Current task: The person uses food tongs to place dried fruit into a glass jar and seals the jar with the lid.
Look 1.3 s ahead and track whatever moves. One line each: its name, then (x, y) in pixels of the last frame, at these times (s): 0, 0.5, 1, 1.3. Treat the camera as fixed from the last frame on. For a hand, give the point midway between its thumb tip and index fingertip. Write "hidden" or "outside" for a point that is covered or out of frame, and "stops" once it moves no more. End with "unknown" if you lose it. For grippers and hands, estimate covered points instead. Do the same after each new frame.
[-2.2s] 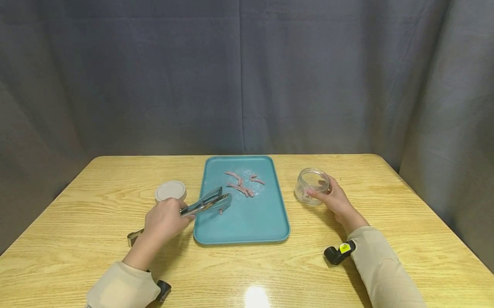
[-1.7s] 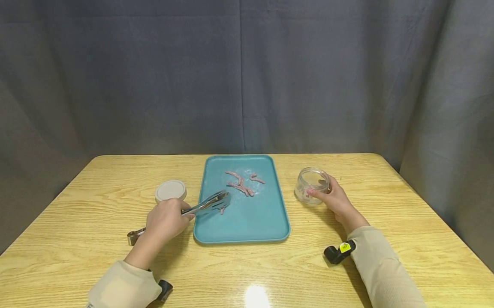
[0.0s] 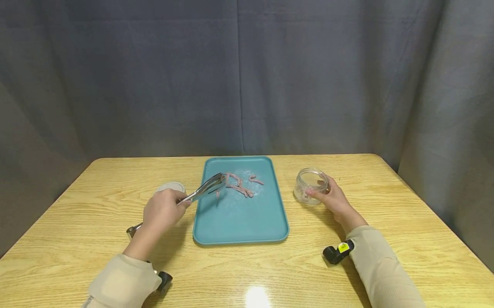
metal food tongs: (179, 203) (190, 185) (209, 173) (226, 168)
pink dried fruit strip: (221, 186) (231, 164) (248, 152) (265, 145)
left hand: (195, 198) (202, 181) (220, 171) (234, 165)

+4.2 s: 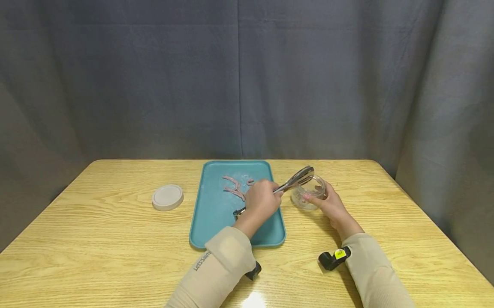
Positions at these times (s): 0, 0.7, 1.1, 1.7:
metal food tongs: (276, 190) (274, 190) (266, 189) (238, 186)
left hand: (281, 187) (278, 187) (272, 186) (246, 181)

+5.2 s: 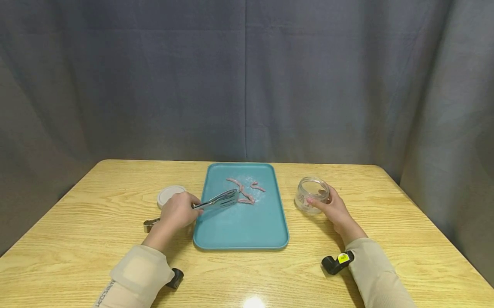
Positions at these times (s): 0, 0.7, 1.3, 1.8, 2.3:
metal food tongs: (194, 207) (193, 207) (189, 201) (192, 190) (205, 179)
long pink dried fruit strip: (242, 201) (239, 198) (234, 182) (237, 168) (251, 156)
left hand: (206, 205) (205, 204) (201, 198) (205, 187) (216, 176)

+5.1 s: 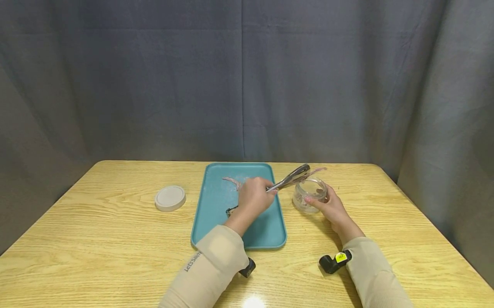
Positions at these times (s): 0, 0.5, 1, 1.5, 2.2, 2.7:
metal food tongs: (270, 188) (273, 192) (271, 193) (265, 191) (253, 182) (231, 177)
long pink dried fruit strip: (314, 172) (316, 178) (307, 186) stops
left hand: (276, 187) (279, 190) (277, 191) (272, 189) (260, 181) (238, 175)

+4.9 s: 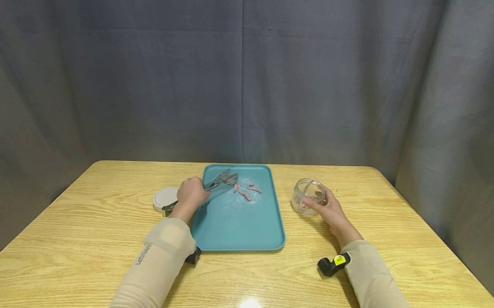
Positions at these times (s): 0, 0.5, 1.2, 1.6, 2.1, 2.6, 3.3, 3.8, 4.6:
metal food tongs: (201, 190) (203, 191) (204, 191) (200, 190) (198, 193) (192, 194) stops
left hand: (209, 192) (211, 192) (211, 191) (207, 190) (204, 192) (201, 194) stops

